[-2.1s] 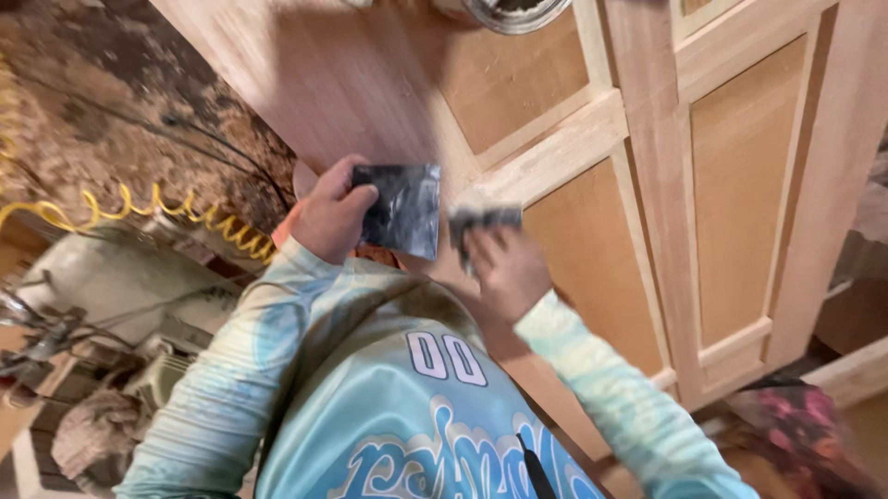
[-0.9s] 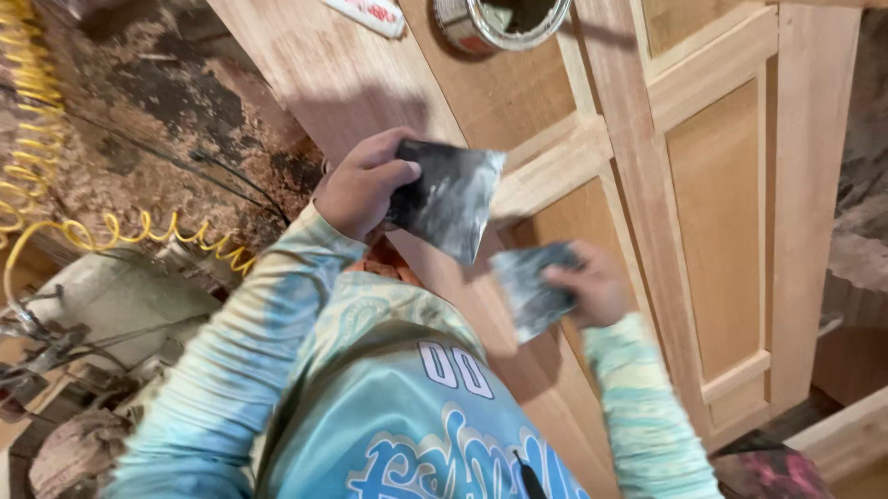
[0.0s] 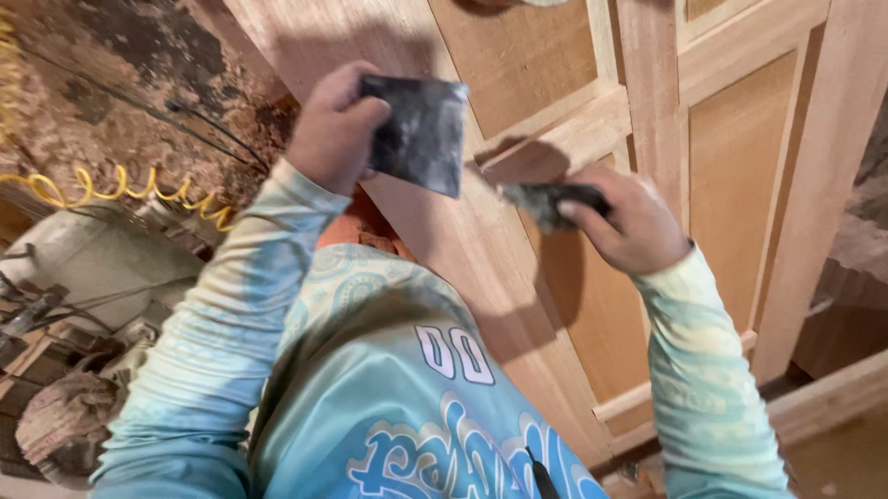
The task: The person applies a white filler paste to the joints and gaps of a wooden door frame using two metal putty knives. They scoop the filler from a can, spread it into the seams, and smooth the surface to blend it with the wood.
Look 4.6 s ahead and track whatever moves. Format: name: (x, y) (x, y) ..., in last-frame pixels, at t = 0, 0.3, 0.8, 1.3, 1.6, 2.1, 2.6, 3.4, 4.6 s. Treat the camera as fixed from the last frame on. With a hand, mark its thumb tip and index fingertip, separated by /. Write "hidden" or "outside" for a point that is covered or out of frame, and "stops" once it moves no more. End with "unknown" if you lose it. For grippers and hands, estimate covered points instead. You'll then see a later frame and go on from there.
metal putty knife: (413, 133) (406, 155) (399, 154) (390, 154) (397, 156) (397, 159) (417, 167) (484, 289) (223, 79)
metal putty knife: (552, 204) (504, 164) (485, 169) (508, 191) (511, 164) (510, 156) (555, 196) (567, 467) (402, 224)
left hand: (380, 111)/(392, 100) (376, 135)/(386, 123) (370, 129)/(383, 119) (361, 131)/(371, 123) (366, 139)/(376, 130) (367, 140)/(376, 131) (393, 147)/(395, 131) (458, 275)/(494, 265) (162, 47)/(180, 20)
right hand: (565, 209)/(560, 196) (536, 187)/(508, 165) (508, 207)/(500, 181) (537, 221)/(512, 197) (529, 205)/(508, 177) (531, 198)/(506, 179) (560, 210)/(547, 177) (550, 333)/(540, 303) (422, 214)/(440, 208)

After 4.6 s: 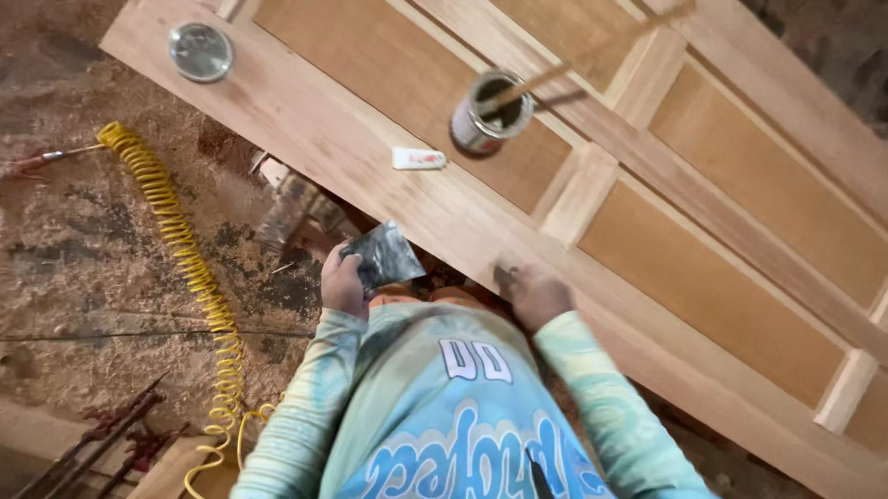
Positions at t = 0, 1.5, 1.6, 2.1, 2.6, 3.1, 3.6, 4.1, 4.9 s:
metal putty knife: (383, 258) (467, 34) (480, 35) (515, 51) (515, 74) (534, 112) (558, 109) (553, 104) (468, 72)
metal putty knife: (505, 280) hidden hidden (491, 231) stops
open filler can with red label: (490, 114) (517, 122) (523, 124) (551, 142) (529, 152) (597, 165) (593, 158) (584, 152) (549, 83)
long wooden stir stick: (583, 58) (583, 58) (583, 58) (590, 144) (574, 227) (598, 251) (598, 239) (560, 231) (595, 210)
left hand: (356, 256)/(359, 241) (458, 48)/(468, 76) (471, 48)/(480, 75) (497, 57)/(504, 81) (500, 94)/(497, 104) (543, 118)/(517, 136) (544, 121)/(513, 140) (543, 121)/(522, 141) (450, 69)/(456, 61)
right hand: (516, 286)/(526, 276) (529, 114)/(507, 110) (528, 126)/(509, 124) (558, 130)/(560, 146) (521, 174)/(508, 187) (567, 216)/(554, 213) (563, 201)/(559, 211) (538, 205)/(525, 207) (593, 218)/(583, 219)

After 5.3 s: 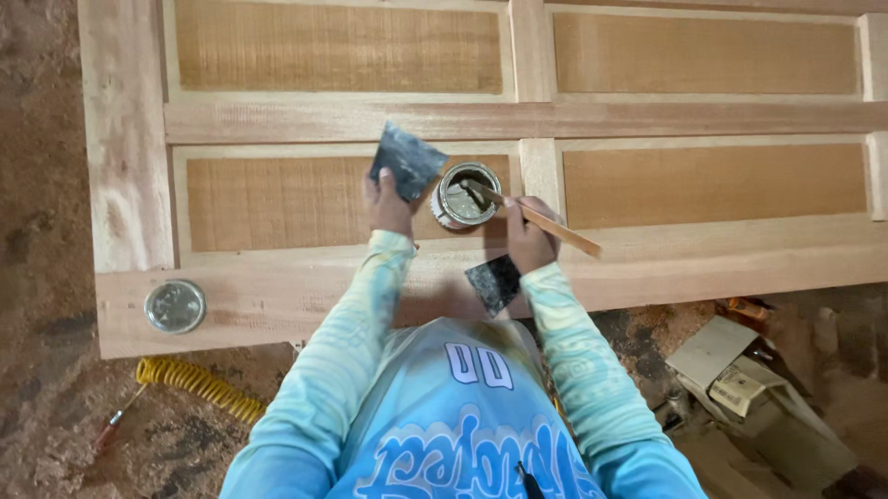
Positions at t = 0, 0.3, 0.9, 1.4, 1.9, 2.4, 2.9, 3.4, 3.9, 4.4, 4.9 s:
metal putty knife: (407, 162) (438, 145) (410, 172) (454, 189) (456, 199) (451, 209) (447, 215) (364, 206) (366, 267) (347, 310) (328, 279)
open filler can with red label: (466, 197) (466, 197) (466, 197) (466, 197) (466, 197) (466, 197) (466, 197) (466, 197) (459, 176) (390, 104) (395, 99)
long wooden stir stick: (531, 216) (533, 214) (582, 229) (599, 226) (591, 249) (605, 260) (589, 294) (543, 235) (512, 197) (439, 114) (439, 104)
left hand: (384, 174)/(385, 164) (417, 151)/(421, 143) (387, 178)/(393, 168) (427, 180)/(440, 176) (428, 187)/(443, 185) (425, 189)/(444, 186) (424, 190)/(442, 187) (336, 199)/(349, 195) (340, 271)/(349, 255) (329, 337)/(319, 315) (306, 292)/(302, 275)
right hand: (511, 203)/(511, 210) (506, 201)/(503, 213) (580, 220)/(572, 227) (615, 217)/(603, 231) (596, 241)/(574, 243) (587, 250)/(576, 243) (560, 290)/(556, 269) (507, 228)/(507, 221) (441, 208)/(475, 137) (388, 142)/(423, 67) (513, 295)/(504, 247)

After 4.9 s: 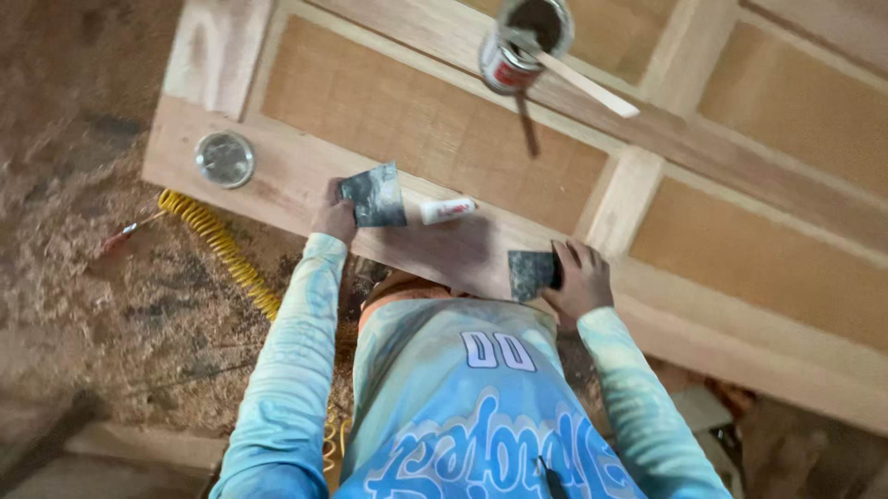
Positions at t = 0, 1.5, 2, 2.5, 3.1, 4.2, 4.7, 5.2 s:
metal putty knife: (372, 197) (393, 192) (393, 192) (393, 192) (393, 192) (393, 192) (381, 189) (368, 196)
metal putty knife: (534, 274) (486, 361) (463, 331) (473, 338) (470, 355) (417, 303) (322, 235) (327, 231)
small white tube with red lettering: (448, 209) (506, 298) (491, 298) (504, 309) hidden (510, 285) stops
left hand: (347, 201)/(349, 182) (495, 283)/(527, 291) (529, 262)/(553, 246) (535, 274)/(561, 256) (531, 267)/(556, 253) (389, 279)/(412, 257) (304, 232)/(317, 212) (308, 237)/(320, 214)
right hand: (543, 292)/(556, 243) (485, 356)/(488, 351) (462, 325)/(461, 322) (464, 344)/(471, 337) (466, 369)/(473, 358) (428, 309)/(436, 286) (376, 214)/(369, 188) (371, 180)/(359, 167)

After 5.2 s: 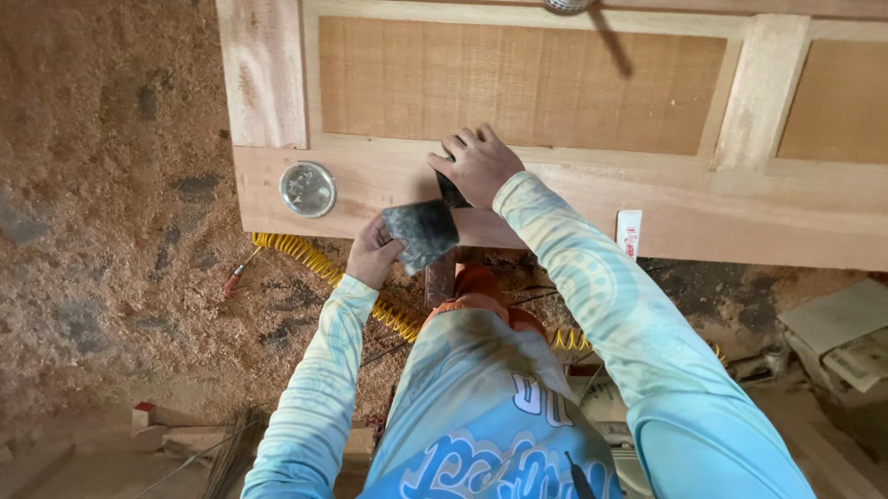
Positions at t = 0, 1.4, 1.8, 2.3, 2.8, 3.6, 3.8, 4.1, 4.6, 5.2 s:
metal putty knife: (451, 184) (763, 428) (777, 448) (793, 465) (711, 415) outside outside (758, 455) (826, 476) (776, 452)
metal putty knife: (420, 233) (724, 339) (748, 401) (737, 403) (762, 393) (817, 444) (816, 446) (831, 426) (832, 434) (829, 409)
left hand: (402, 243)/(406, 217) (708, 327)/(731, 346) (731, 379)/(759, 345) (720, 383)/(744, 345) (748, 368)/(766, 344) (798, 418)/(842, 388) (797, 421)/(842, 390) (813, 404)/(852, 361) (815, 413)/(862, 370) (817, 395)/(852, 350)
right hand: (451, 167)/(434, 157) (744, 460)/(758, 453) (784, 491)/(763, 471) (782, 498)/(809, 485) (710, 441)/(719, 429) outside outside (781, 498)/(777, 475) outside/(805, 485) (788, 483)/(787, 457)

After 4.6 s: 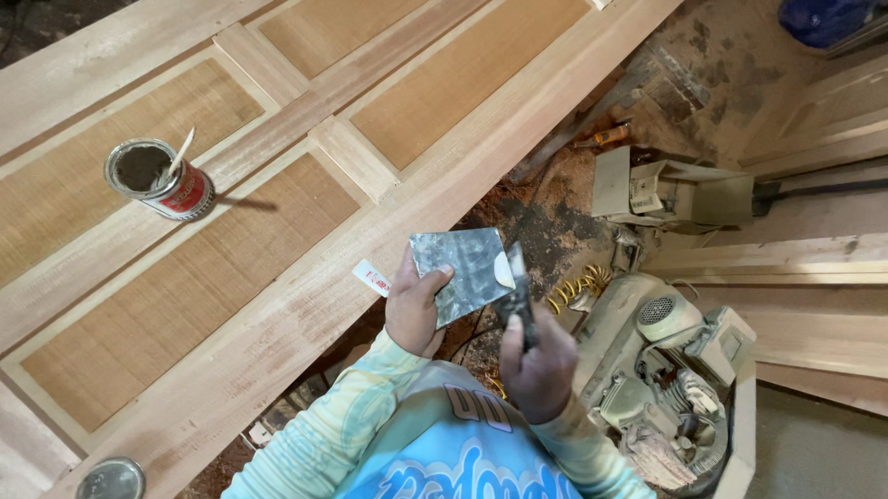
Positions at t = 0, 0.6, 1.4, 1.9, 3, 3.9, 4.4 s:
metal putty knife: (518, 291) (491, 307) (527, 287) (524, 286) (507, 299) (474, 337) (425, 343)
metal putty knife: (462, 273) (454, 263) (455, 264) (449, 268) (434, 280) (302, 325) (295, 322)
left hand: (447, 272)/(444, 231) (443, 262)/(438, 227) (418, 249)/(440, 232) (412, 252)/(438, 244) (424, 275)/(426, 250) (287, 325)/(276, 314) (391, 251)/(380, 231)
right hand: (514, 319)/(513, 307) (496, 317)/(495, 303) (531, 303)/(527, 312) (525, 305)/(518, 303) (507, 322)/(509, 310) (492, 335)/(494, 336) (431, 330)/(429, 331)

